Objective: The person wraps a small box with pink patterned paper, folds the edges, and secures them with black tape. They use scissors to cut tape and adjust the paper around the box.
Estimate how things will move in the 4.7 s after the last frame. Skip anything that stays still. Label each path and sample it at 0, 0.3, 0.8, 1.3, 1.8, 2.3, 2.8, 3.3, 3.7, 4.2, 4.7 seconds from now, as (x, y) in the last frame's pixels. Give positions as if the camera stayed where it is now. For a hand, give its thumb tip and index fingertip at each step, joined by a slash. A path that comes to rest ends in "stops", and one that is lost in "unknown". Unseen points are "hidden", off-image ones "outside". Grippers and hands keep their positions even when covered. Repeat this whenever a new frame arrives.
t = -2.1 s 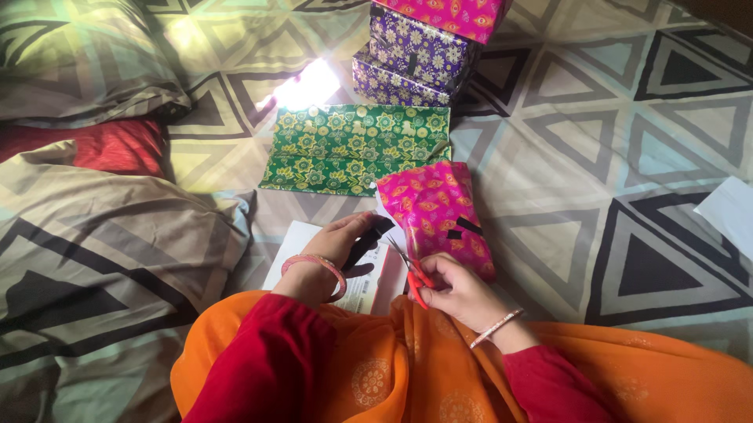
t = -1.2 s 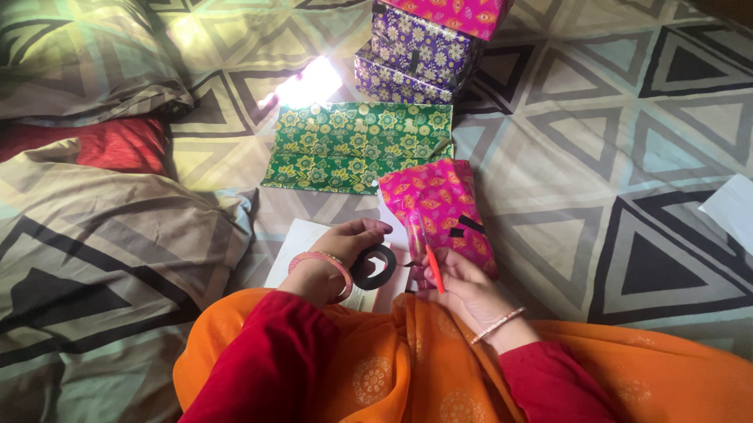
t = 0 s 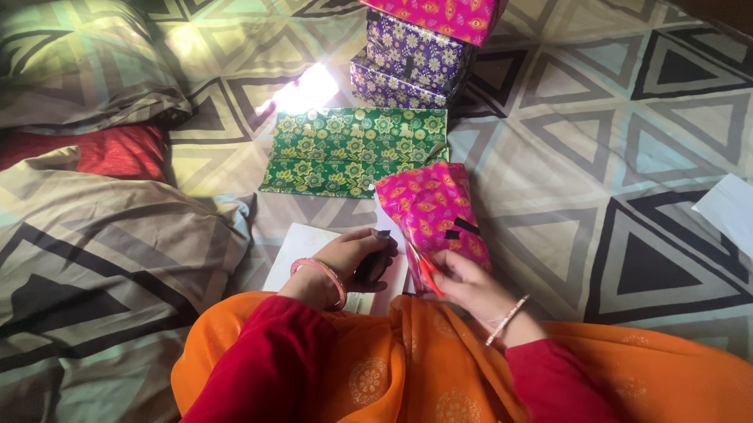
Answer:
orange-handled scissors: (424, 264) (427, 274) (426, 277) (425, 277) (423, 277) (421, 278) (420, 278) (411, 276) (397, 273) (373, 269) (358, 262)
roll of black tape: (373, 263) (372, 266) (370, 270) (371, 275) (373, 276) (373, 277) (371, 277) (348, 291) stops
small piece of black tape: hidden hidden hidden hidden hidden hidden hidden (386, 251) (374, 243) (372, 227) (379, 233)
left hand: (385, 239)/(392, 244) (383, 238)/(389, 241) (386, 239)/(385, 244) (391, 246)/(391, 251) (391, 246)/(392, 253) (392, 245)/(395, 253) (388, 242)/(392, 251) (381, 245)/(382, 250) (375, 235)/(378, 238) (360, 222)/(370, 227) (371, 227)/(376, 233)
right hand: (431, 274)/(422, 267) (435, 289)/(430, 280) (435, 292)/(430, 285) (434, 291)/(429, 285) (430, 293)/(430, 283) (427, 295)/(428, 283) (425, 292)/(426, 288) (417, 291)/(421, 285) (403, 294)/(409, 276) (373, 280)/(385, 272) (407, 261)/(405, 257)

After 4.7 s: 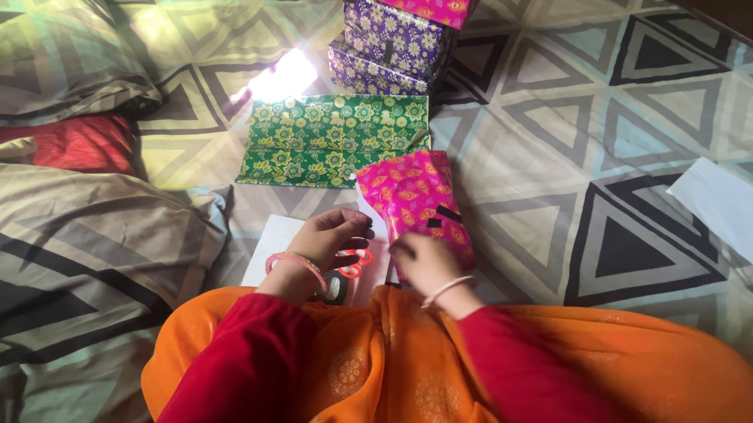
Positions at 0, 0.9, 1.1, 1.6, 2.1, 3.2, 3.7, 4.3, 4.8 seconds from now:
small piece of black tape: (368, 223) (432, 239) (434, 239) (436, 240) (437, 242) (428, 243) (428, 245) hidden hidden
left hand: (360, 218)/(366, 224) (422, 264)/(433, 229) (421, 265)/(436, 220) (418, 265)/(426, 223) (413, 276)/(433, 251) (413, 275)/(431, 250) (413, 276)/(431, 251) (413, 273)/(426, 243) (411, 269)/(423, 241)
right hand: (397, 252)/(395, 248) (441, 243)/(438, 239) (439, 245)/(438, 237) (443, 242)/(444, 235) (444, 242)/(445, 225) (431, 242)/(434, 224) (431, 243)/(445, 216) (440, 239)/(451, 218) (434, 235)/(441, 211)

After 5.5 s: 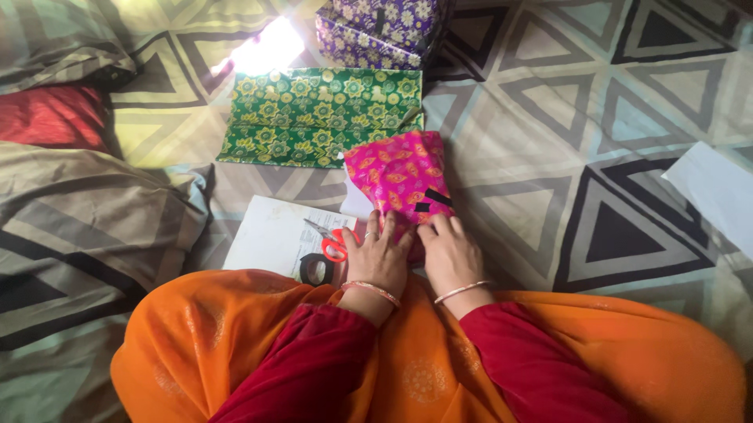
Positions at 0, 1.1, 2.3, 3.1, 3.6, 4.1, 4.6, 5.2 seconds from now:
small box in pink patterned paper: (404, 196) (410, 204) (434, 210) (447, 192) (449, 195) (445, 194) (448, 189) (446, 195)
left hand: (400, 253)/(409, 230) (378, 196)/(370, 189) (406, 197)/(408, 185) (418, 215)/(415, 190) (423, 223)/(416, 200) (415, 216)/(415, 191) (434, 220)/(411, 182) (421, 217)/(412, 202)
right hand: (426, 237)/(425, 232) (450, 183)/(445, 186) (470, 178)/(459, 177) (488, 174)/(486, 159) (430, 194)/(452, 199) (434, 180)/(446, 185) (437, 161)/(442, 169) (427, 168)/(431, 173)

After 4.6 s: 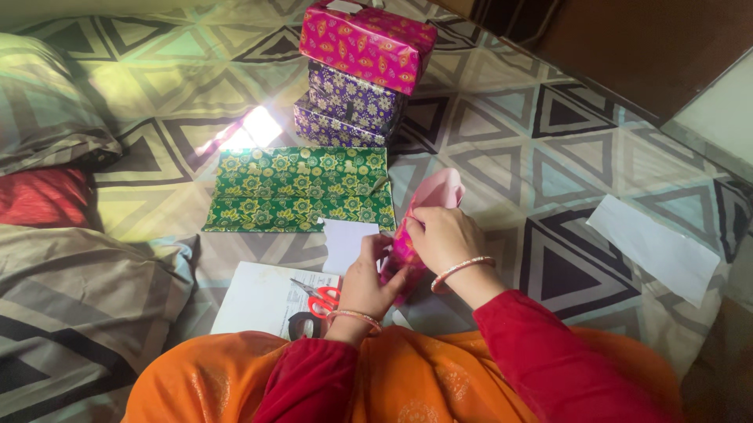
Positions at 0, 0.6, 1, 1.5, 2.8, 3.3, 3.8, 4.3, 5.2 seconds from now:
small box in pink patterned paper: (419, 241) (417, 246) (411, 238) (411, 232) (418, 242) (410, 237) (399, 244) (403, 241) (406, 245)
left hand: (409, 268)/(386, 237) (397, 267)/(389, 254) (387, 255)/(376, 253) (390, 254)/(378, 243) (416, 275)/(389, 227) (395, 266)/(373, 224) (379, 265)/(367, 228) (383, 268)/(376, 232) (374, 258)/(376, 229)
right hand: (409, 219)/(412, 224) (400, 224)/(403, 228) (437, 195)/(436, 194) (411, 264)/(414, 259) (421, 248)/(437, 245) (452, 230)/(457, 219) (427, 241)/(424, 217) (428, 239)/(428, 220) (430, 238)/(430, 225)

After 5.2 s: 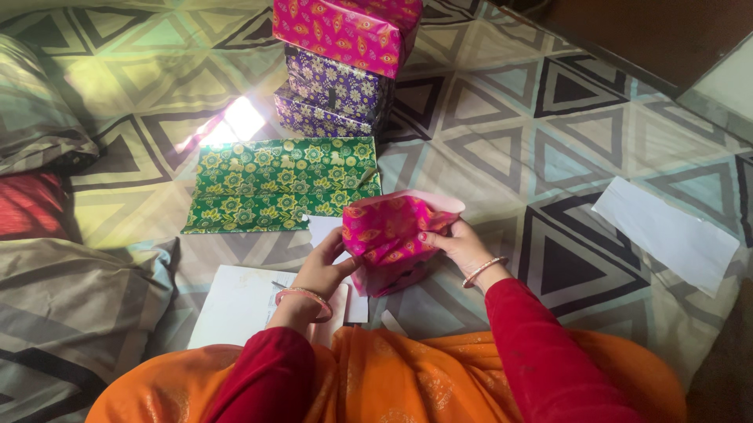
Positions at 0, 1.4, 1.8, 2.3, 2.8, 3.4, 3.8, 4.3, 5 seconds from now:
left hand: (361, 260)/(363, 229) (360, 252)/(357, 233) (359, 252)/(353, 227) (354, 256)/(355, 242) (361, 261)/(363, 246) (371, 264)/(368, 250) (384, 277)/(379, 254) (395, 288)/(384, 250) (386, 285)/(377, 241)
right hand: (424, 235)/(424, 220) (399, 260)/(401, 256) (373, 275)/(385, 257) (363, 266)/(388, 257) (374, 263)/(390, 258) (390, 262)/(396, 251) (395, 265)/(400, 251) (399, 267)/(411, 253) (391, 270)/(392, 249)

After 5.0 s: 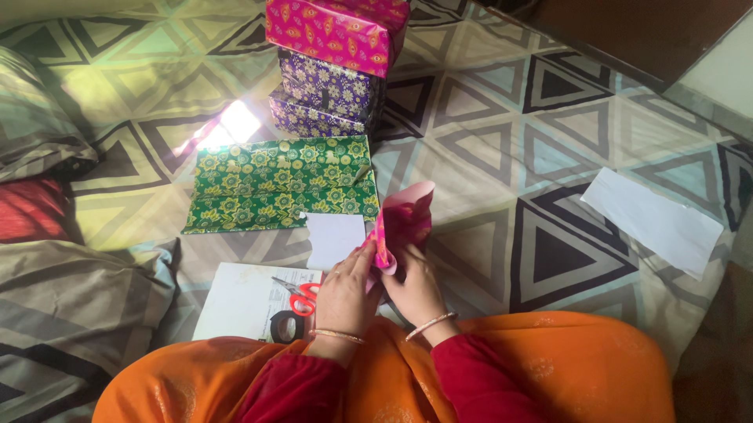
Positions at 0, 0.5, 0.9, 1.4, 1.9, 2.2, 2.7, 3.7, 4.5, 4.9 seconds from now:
small box in pink patterned paper: (399, 235) (392, 236) (394, 234) (389, 251) (390, 262) (392, 262) (394, 252) (396, 252) (394, 250) (390, 248)
left hand: (379, 281)/(370, 239) (373, 281)/(365, 240) (375, 276)/(369, 242) (371, 281)/(373, 245) (367, 285)/(376, 251) (365, 273)/(373, 246) stops
right hand: (384, 267)/(384, 247) (401, 268)/(384, 245) (396, 267)/(387, 255) (407, 231)/(385, 207) (404, 254)/(382, 241) (409, 244)/(387, 216) (416, 229)/(416, 219) (412, 213)/(419, 199) (414, 225)/(422, 216) (409, 216)/(422, 214)

